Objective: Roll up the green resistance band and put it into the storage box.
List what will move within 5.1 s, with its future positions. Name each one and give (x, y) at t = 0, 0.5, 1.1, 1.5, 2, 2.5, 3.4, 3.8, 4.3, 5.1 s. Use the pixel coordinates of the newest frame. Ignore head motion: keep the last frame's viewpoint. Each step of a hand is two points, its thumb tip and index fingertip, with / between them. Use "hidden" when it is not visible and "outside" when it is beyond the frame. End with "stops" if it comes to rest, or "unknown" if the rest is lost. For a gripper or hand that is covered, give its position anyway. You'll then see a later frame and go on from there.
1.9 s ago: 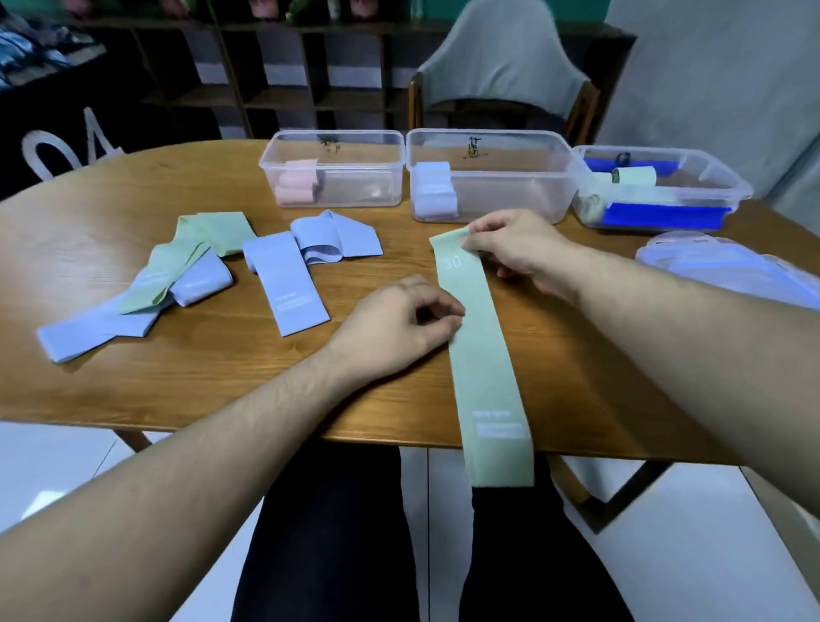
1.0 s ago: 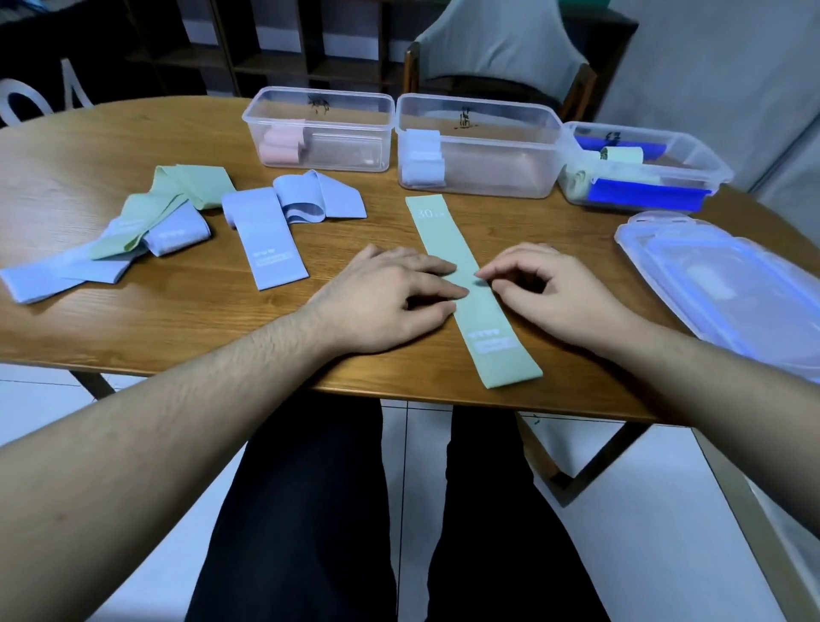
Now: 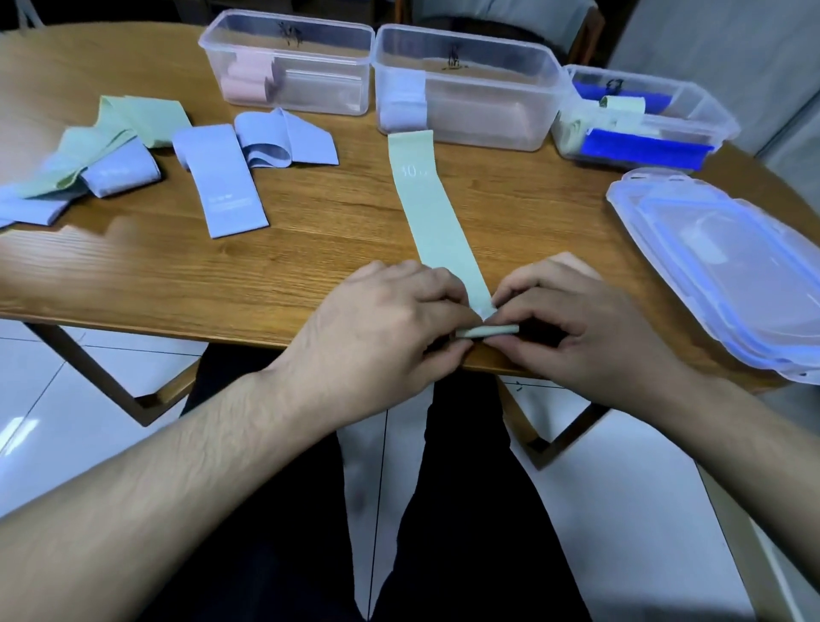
left hand: (466, 338)/(472, 319) (463, 338)/(471, 319) (455, 317)/(463, 308) (466, 326)/(465, 307) (457, 310)/(467, 290) (444, 302)/(452, 290) (454, 325)/(466, 308) (450, 319)/(461, 306) (448, 305)/(460, 291) (446, 311)/(450, 285)
right hand: (490, 333)/(492, 324) (494, 337)/(477, 322) (491, 321)/(480, 313) (486, 326)/(479, 307) (485, 306)/(474, 300) (481, 312)/(474, 286) (486, 326)/(474, 310) (484, 321)/(473, 303) (489, 316)/(473, 300) (483, 312)/(473, 289)

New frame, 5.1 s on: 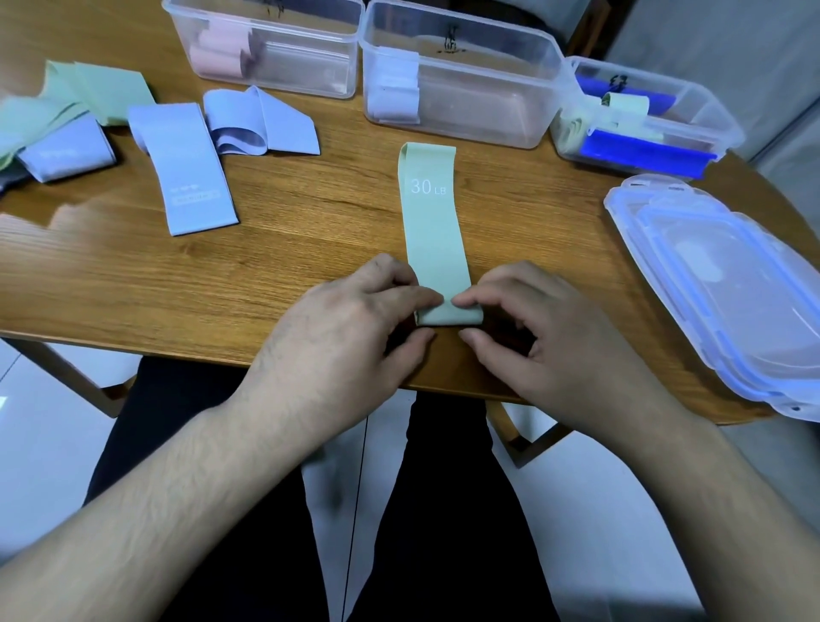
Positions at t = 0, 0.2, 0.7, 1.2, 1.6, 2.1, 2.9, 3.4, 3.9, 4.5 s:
green resistance band: (434, 241) (433, 237) (454, 267) (455, 263) (456, 259) (455, 253) (453, 277) (451, 270) (451, 265) (449, 255)
left hand: (429, 330)/(435, 299) (430, 319)/(438, 297) (440, 347)/(442, 325) (438, 332)/(446, 310) (435, 334)/(444, 308) (437, 326)/(449, 288) (444, 343)/(453, 316) (452, 331)/(449, 302) (450, 313)/(454, 280) (445, 313)/(452, 267)
right hand: (470, 330)/(460, 303) (464, 321)/(456, 298) (477, 353)/(464, 327) (477, 349)/(467, 323) (475, 335)/(460, 310) (472, 334)/(462, 297) (481, 351)/(474, 329) (479, 321)/(469, 308) (472, 320)/(458, 291) (462, 322)/(458, 277)

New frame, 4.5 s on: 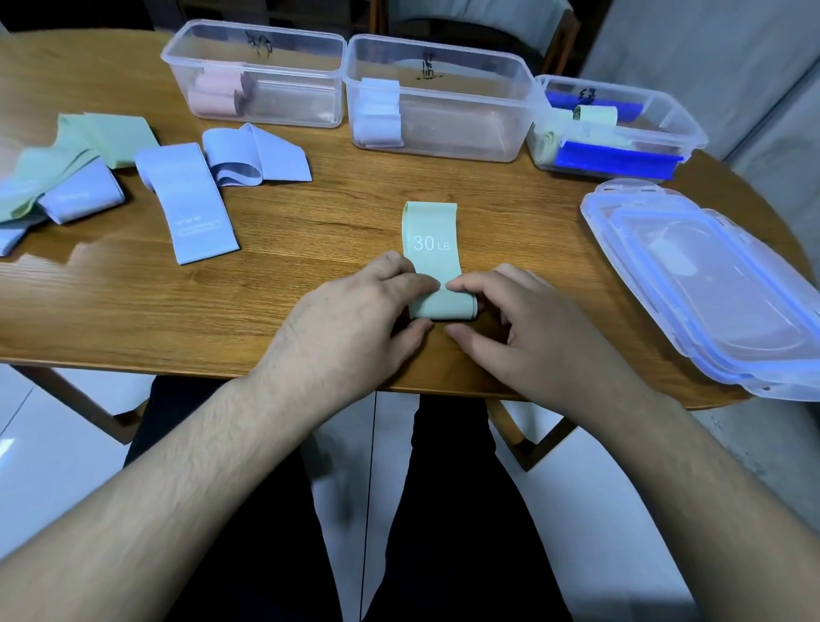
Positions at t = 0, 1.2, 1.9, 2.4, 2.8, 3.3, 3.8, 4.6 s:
green resistance band: (434, 267) (440, 293) (442, 287) (441, 283) (442, 290) (447, 326) (448, 317) (447, 303)
left hand: (434, 320)/(438, 277) (439, 336)/(444, 301) (432, 316)/(443, 292) (438, 318)/(439, 285) (428, 322)/(433, 281) (436, 359)/(443, 322) (438, 343)/(449, 307) (428, 318)/(440, 285)
right hand: (450, 327)/(444, 286) (461, 342)/(449, 316) (461, 333)/(451, 302) (457, 332)/(447, 295) (453, 327)/(445, 293) (453, 370)/(447, 325) (449, 347)/(437, 302) (454, 334)/(449, 295)

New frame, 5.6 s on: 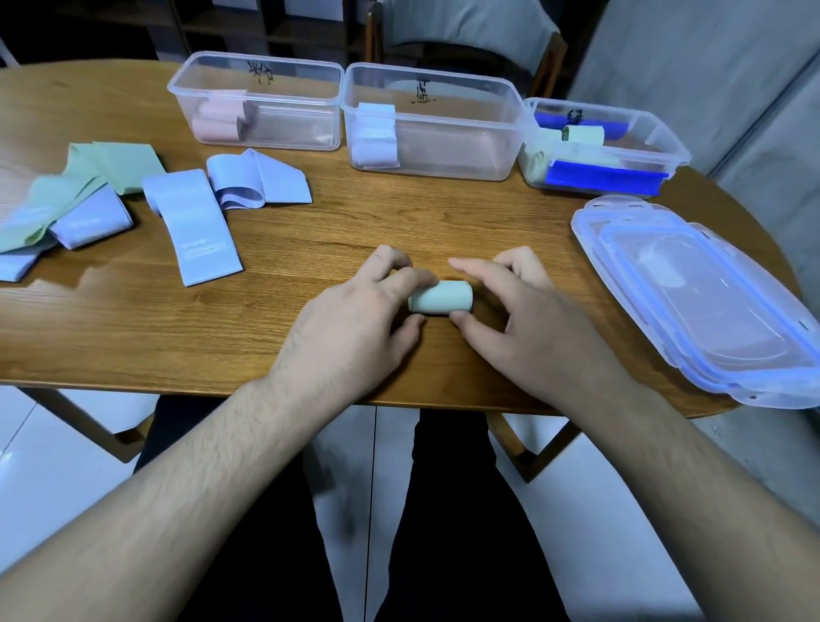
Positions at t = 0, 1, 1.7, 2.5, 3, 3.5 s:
green resistance band: (441, 298) (459, 255) (465, 299) (553, 270) (571, 199) (587, 141)
left hand: (425, 316)/(435, 273) (446, 255)/(415, 237) (466, 307)/(488, 287) (558, 297)/(560, 283) (561, 217)/(568, 210) (579, 144)/(582, 126)
right hand: (455, 315)/(447, 261) (448, 277)/(483, 258) (433, 346)/(446, 263) (512, 312)/(534, 250) (523, 237)/(558, 174) (600, 150)/(599, 135)

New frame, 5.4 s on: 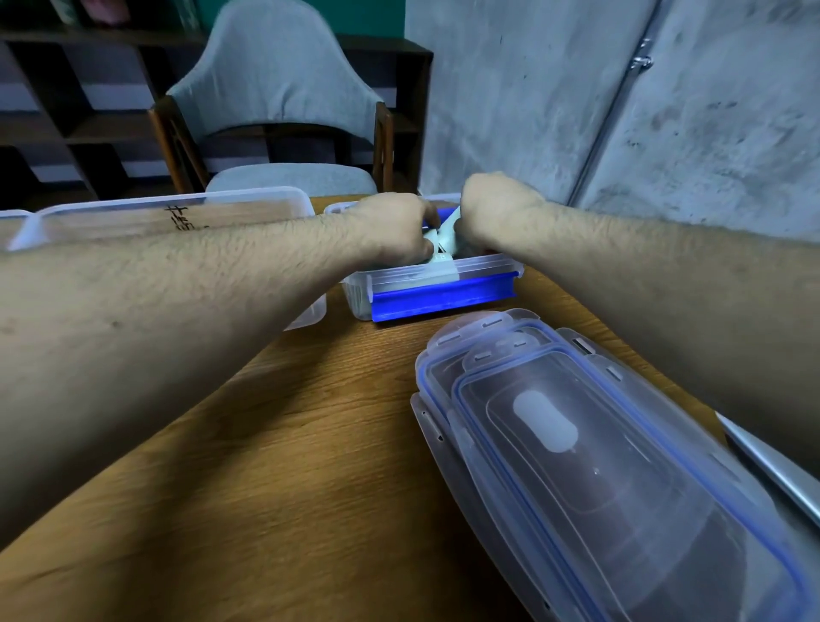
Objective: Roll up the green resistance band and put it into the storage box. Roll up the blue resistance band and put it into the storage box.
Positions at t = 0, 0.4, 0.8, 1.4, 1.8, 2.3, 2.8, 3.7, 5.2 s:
left hand: (430, 241)/(440, 218) (429, 241)/(438, 219) (429, 239)/(436, 221) (429, 236)/(441, 215) (429, 237)/(441, 216) (433, 226)/(437, 204) (419, 281)/(428, 245) outside outside

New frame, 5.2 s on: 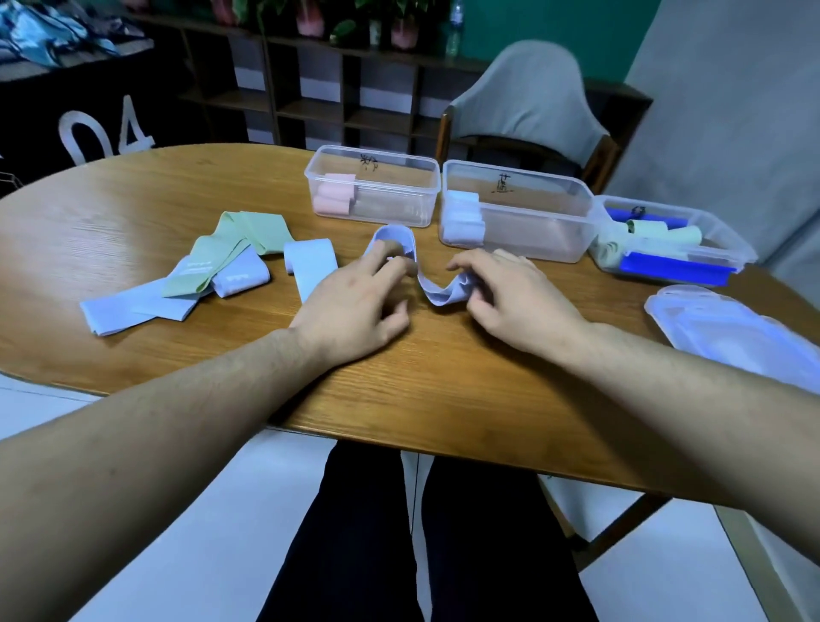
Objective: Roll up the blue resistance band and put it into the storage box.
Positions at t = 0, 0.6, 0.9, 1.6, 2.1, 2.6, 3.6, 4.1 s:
blue resistance band: (420, 273) (567, 356) (582, 362) (558, 368) (540, 349) (563, 358) (570, 375) (571, 375)
left hand: (406, 305)/(408, 273) (553, 341)/(563, 328) (554, 299)/(581, 280) (525, 268)/(526, 269) (508, 271)/(510, 262) (554, 408)/(545, 376) (547, 454)/(546, 430) (558, 456)/(552, 440)
right hand: (475, 291)/(450, 265) (576, 296)/(563, 248) (598, 273)/(567, 280) (551, 322)/(561, 334) (546, 307)/(559, 280) (579, 373)/(567, 356) (579, 451)/(564, 433) (585, 457)/(570, 441)

